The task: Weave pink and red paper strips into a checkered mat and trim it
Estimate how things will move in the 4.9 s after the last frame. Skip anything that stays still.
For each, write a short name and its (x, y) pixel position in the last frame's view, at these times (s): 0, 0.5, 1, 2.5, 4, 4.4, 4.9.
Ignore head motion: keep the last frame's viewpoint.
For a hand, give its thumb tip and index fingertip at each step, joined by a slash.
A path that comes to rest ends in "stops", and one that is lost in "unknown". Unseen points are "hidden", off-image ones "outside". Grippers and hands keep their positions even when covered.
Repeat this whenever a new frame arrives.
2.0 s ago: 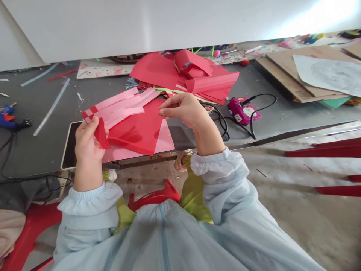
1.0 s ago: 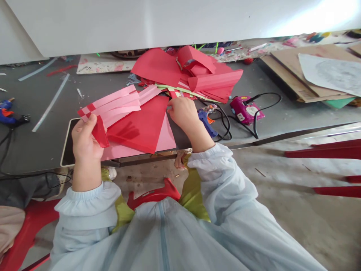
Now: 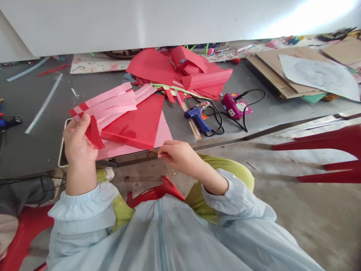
pink and red woven paper mat: (99, 111) (93, 119) (94, 119) (135, 125) (143, 138) (149, 142) (149, 140)
left hand: (90, 113)/(88, 119) (85, 120)/(85, 126) (88, 118)/(89, 121) (131, 124)/(127, 123) (138, 133)/(130, 135) (147, 137)/(139, 142) (149, 139)/(140, 143)
right hand: (164, 151)/(160, 156) (167, 107)/(165, 106) (168, 127)/(167, 128) (145, 143)/(148, 136) (133, 145)/(139, 143) (137, 147)/(142, 138) (143, 146)/(146, 150)

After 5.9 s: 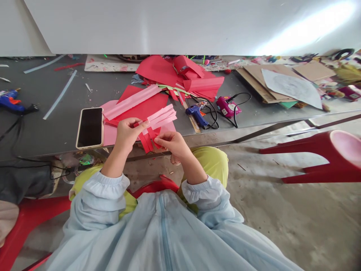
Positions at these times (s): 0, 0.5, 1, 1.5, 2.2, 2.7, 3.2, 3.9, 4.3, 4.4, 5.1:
pink and red woven paper mat: (151, 126) (144, 122) (155, 124) (155, 124) (151, 121) (154, 127) (150, 124) (147, 121) (137, 116) stops
left hand: (153, 122)/(144, 128) (142, 114)/(132, 121) (154, 122)/(143, 126) (155, 122)/(145, 127) (147, 118)/(140, 124) (154, 123)/(145, 128) (150, 120)/(141, 124) (145, 118)/(137, 121) (135, 113)/(127, 117) stops
right hand: (152, 140)/(155, 143) (158, 144)/(158, 138) (142, 134)/(150, 140) (139, 144)/(151, 143) (143, 150)/(145, 147) (143, 135)/(152, 141) (147, 150)/(151, 150) (145, 146)/(147, 149) (152, 157)/(148, 149) (150, 152)/(147, 146) (149, 167)/(150, 169)

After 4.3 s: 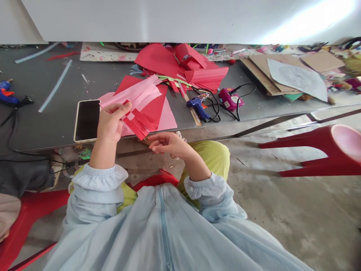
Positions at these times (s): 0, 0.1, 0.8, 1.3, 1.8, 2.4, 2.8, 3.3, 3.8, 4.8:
pink and red woven paper mat: (135, 108) (136, 108) (134, 107) (164, 127) (172, 117) (165, 118) (163, 120) (163, 117) (162, 118) (148, 106)
left hand: (133, 105)/(126, 109) (134, 106)/(126, 109) (132, 105)/(124, 109) (157, 133)/(162, 133) (164, 135)/(153, 137) (159, 124)/(153, 124) (150, 112)/(148, 127) (164, 129)/(157, 131) (156, 124)/(152, 130) (144, 110)/(142, 112)
right hand: (151, 150)/(147, 142) (150, 145)/(146, 139) (148, 161)/(149, 162) (167, 126)/(160, 136) (177, 116)/(174, 126) (169, 118)/(167, 130) (169, 120)/(168, 133) (167, 119)/(164, 133) (159, 125)/(160, 116) (183, 140)/(176, 141)

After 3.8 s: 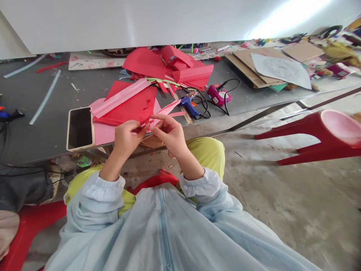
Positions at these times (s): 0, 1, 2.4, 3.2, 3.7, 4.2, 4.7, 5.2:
pink and red woven paper mat: (152, 120) (138, 110) (117, 123) (116, 118) (122, 118) (128, 118) (125, 120) (120, 119)
left hand: (147, 127)/(144, 133) (134, 114)/(133, 116) (118, 122)/(116, 130) (102, 121)/(101, 120) (113, 120)/(111, 118) (122, 118)/(122, 116) (114, 121)/(114, 118) (107, 125)/(106, 121)
right hand: (149, 128)/(149, 119) (174, 140)/(168, 141) (121, 128)/(133, 133) (122, 117)/(134, 122) (130, 115)/(137, 120) (141, 111)/(143, 116) (140, 116)/(142, 120) (130, 118)/(136, 123)

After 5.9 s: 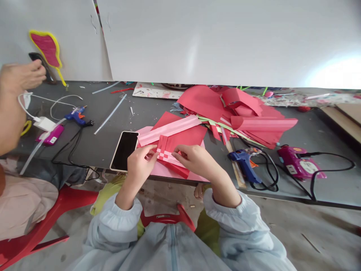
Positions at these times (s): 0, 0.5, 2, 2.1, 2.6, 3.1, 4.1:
left hand: (156, 153)/(156, 147) (156, 152)/(158, 147) (160, 150)/(162, 147) (159, 149)/(162, 147) (154, 146)/(157, 144) (155, 147)/(158, 145) (111, 151)/(108, 153)
right hand: (174, 154)/(176, 159) (176, 154)/(178, 159) (183, 147)/(178, 148) (183, 147)/(178, 147) (182, 147)/(178, 143) (182, 147)/(177, 142) (179, 150)/(174, 146)

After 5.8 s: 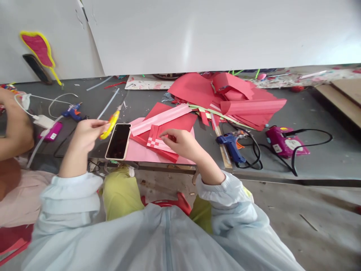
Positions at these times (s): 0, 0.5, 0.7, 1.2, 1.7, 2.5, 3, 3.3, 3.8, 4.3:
pink and red woven paper mat: (156, 142) (156, 142) (156, 142) (156, 142) (156, 140) (165, 173) (175, 204) (173, 209) (187, 209) (195, 198)
scissors with yellow and red handles: (115, 119) (169, 114) (175, 117) (198, 118) (193, 129) (220, 235) outside outside (217, 270) (221, 255)
left hand: (115, 126)/(108, 126) (169, 125)/(164, 129) (175, 128)/(171, 129) (161, 128)/(159, 127) (154, 143)/(147, 142) (168, 189)/(158, 179) (179, 230)/(166, 217) (176, 233)/(166, 221) (194, 229)/(180, 217) (206, 219)/(199, 215)
right hand: (163, 139)/(160, 140) (171, 126)/(169, 132) (171, 125)/(169, 132) (182, 126)/(182, 127) (190, 135)/(191, 134) (222, 252)/(201, 221) outside/(203, 252) outside/(199, 252) outside/(199, 246) outside/(198, 236)

